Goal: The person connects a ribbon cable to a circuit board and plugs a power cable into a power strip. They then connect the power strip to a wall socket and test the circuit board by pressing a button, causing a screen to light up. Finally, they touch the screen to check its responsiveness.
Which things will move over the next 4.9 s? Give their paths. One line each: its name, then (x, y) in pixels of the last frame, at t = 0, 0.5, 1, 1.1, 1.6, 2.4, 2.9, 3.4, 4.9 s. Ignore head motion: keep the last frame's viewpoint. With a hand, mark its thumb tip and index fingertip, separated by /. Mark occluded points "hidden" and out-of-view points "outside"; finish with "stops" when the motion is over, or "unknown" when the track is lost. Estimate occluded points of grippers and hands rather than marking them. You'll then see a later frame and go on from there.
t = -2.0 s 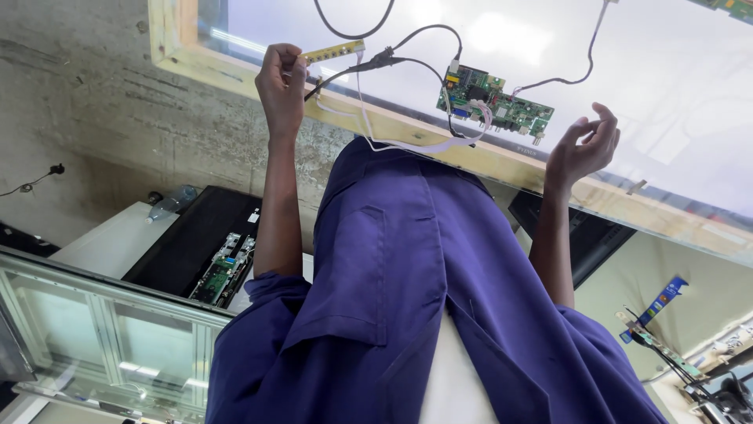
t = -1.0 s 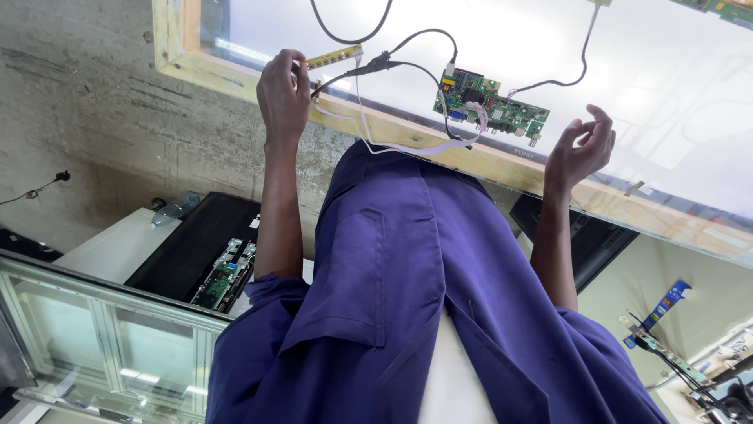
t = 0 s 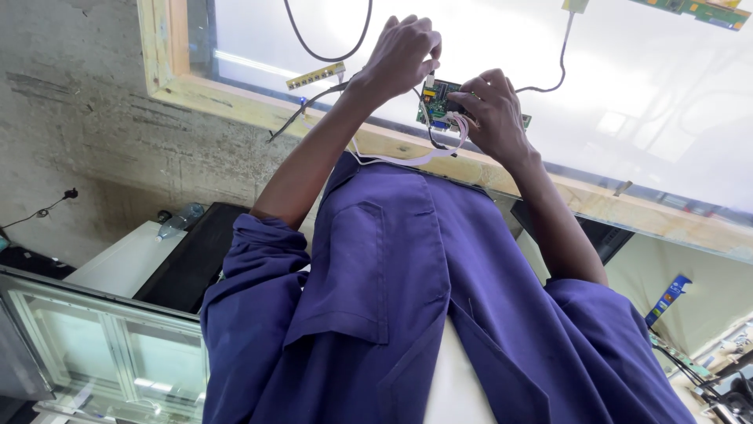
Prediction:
black power cable with white connector: (351, 84) (359, 83) (355, 87) (356, 86) (353, 89) (346, 94) (346, 93) (352, 92) (339, 94)

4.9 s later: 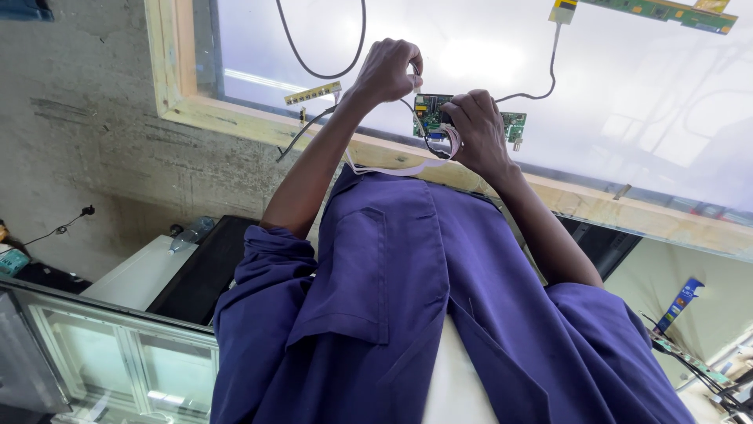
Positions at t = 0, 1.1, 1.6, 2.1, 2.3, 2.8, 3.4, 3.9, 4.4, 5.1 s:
black power cable with white connector: (338, 106) (344, 106) (343, 107) (344, 106) (349, 108) (353, 110) (354, 114) (333, 127) (340, 123) (325, 134)
left hand: (426, 83)/(420, 75) (428, 85)/(423, 81) (426, 89)/(421, 86) (425, 88)/(422, 87) (423, 89)/(422, 89) (427, 92)/(424, 86) (424, 91)/(419, 80) (403, 80)/(403, 71) (427, 81)/(424, 82) (419, 84)/(419, 66)

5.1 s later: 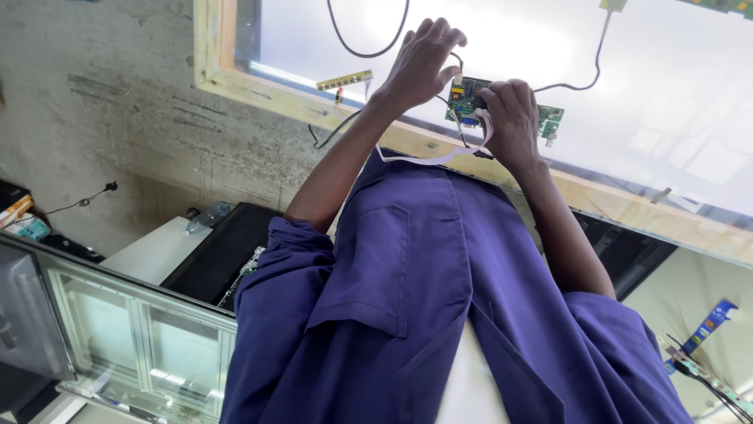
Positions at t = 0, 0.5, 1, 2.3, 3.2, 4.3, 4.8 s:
left hand: (457, 67)/(458, 48) (308, 83)/(312, 83) (318, 85)/(315, 85) (314, 83)/(314, 83) (316, 82)/(314, 84) (313, 74)/(314, 70) (311, 70)/(316, 69)
right hand: (467, 107)/(480, 91) (508, 113)/(511, 87) (628, 107)/(668, 86) stops

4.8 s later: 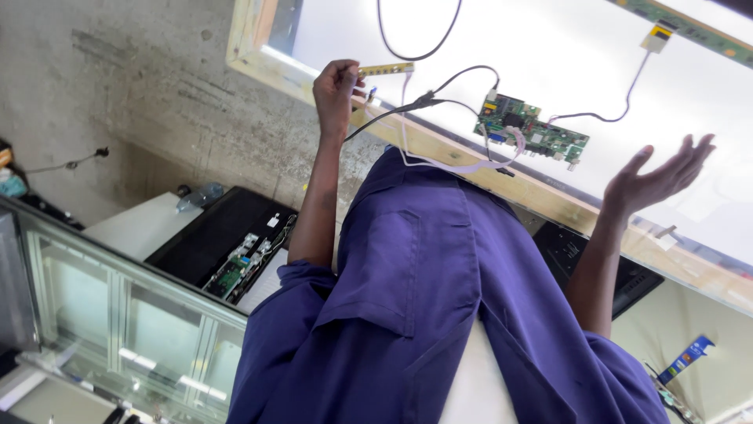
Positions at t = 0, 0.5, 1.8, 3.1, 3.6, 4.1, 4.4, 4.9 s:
left hand: (354, 66)/(359, 66) (346, 53)/(361, 63) (353, 50)/(368, 64) stops

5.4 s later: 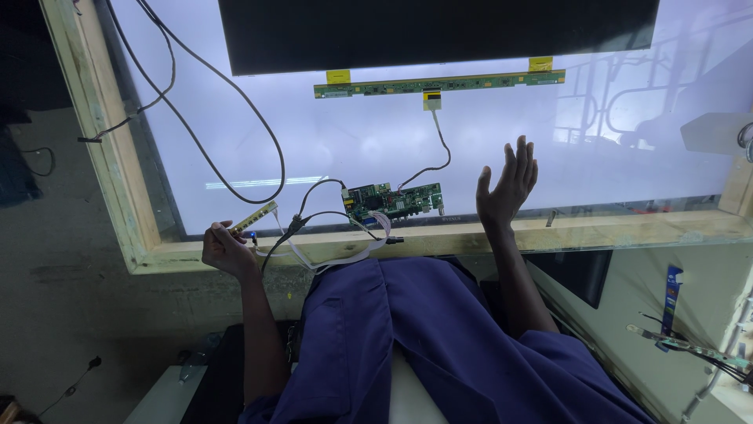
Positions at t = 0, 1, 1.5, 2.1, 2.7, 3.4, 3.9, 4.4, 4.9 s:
left hand: (214, 225)/(234, 225) (213, 223)/(233, 225) (212, 224)/(233, 225) (215, 224)/(232, 226) (318, 131)/(316, 113) (336, 111)/(338, 78) stops
right hand: (486, 167)/(505, 146) (523, 117)/(540, 93) (521, 91)/(543, 55) (521, 92)/(547, 54) (518, 93)/(545, 53) (519, 96)/(551, 55) (520, 94)/(547, 54) (519, 93)/(548, 53) (534, 88)/(552, 59)

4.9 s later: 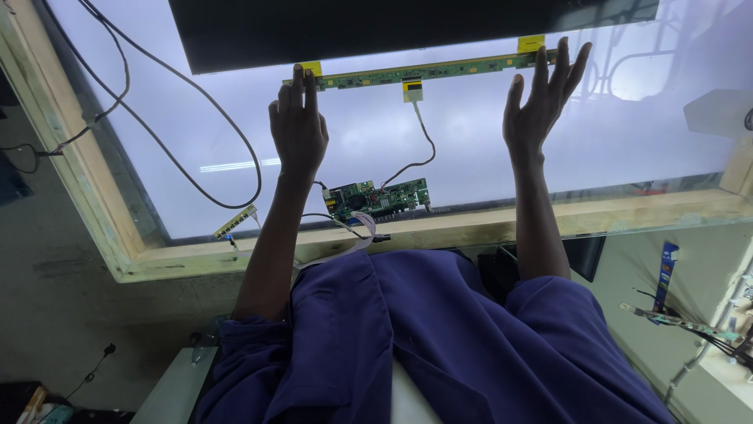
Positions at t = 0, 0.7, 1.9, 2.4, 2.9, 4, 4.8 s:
right hand: (520, 76)/(540, 42) (520, 77)/(529, 49) (516, 79)/(525, 51) (513, 81)/(542, 43) (510, 78)/(534, 36) stops

